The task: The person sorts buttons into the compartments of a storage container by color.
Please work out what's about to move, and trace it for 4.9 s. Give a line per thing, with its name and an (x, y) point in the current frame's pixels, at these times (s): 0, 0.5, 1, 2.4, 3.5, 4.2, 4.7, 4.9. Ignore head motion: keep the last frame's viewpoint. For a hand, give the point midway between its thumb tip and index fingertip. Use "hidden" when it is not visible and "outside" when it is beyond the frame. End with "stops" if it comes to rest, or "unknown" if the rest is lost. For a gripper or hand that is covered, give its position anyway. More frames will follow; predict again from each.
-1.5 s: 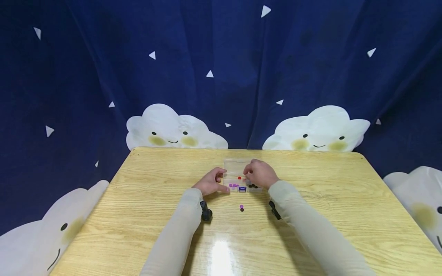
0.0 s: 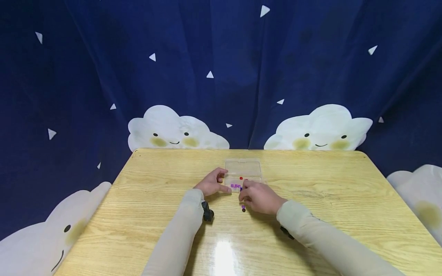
small purple button: (244, 206) (244, 206) (244, 206) hidden (242, 184) (240, 185) stops
right hand: (244, 202) (244, 207) (244, 207) (245, 207) (245, 183) (242, 182) stops

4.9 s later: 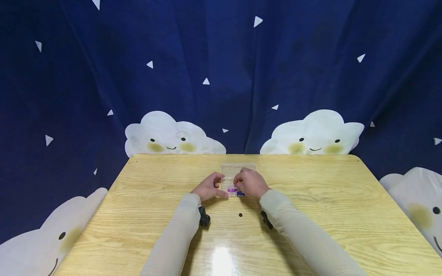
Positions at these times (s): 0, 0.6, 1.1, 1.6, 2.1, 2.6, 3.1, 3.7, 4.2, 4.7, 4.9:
right hand: (238, 184) (237, 187) (235, 186) (236, 187) (238, 199) (243, 212) stops

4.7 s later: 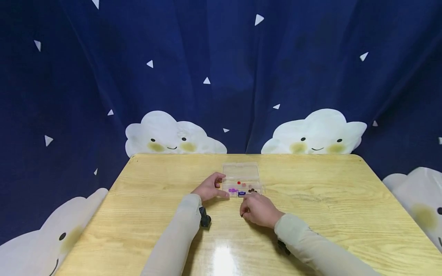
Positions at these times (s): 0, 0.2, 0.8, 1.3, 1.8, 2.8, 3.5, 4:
small dark brown button: (242, 216) (242, 216) (247, 209) (251, 197) (254, 190) (253, 185) stops
right hand: (244, 215) (244, 215) (248, 208) (254, 196) (257, 190) (256, 184) stops

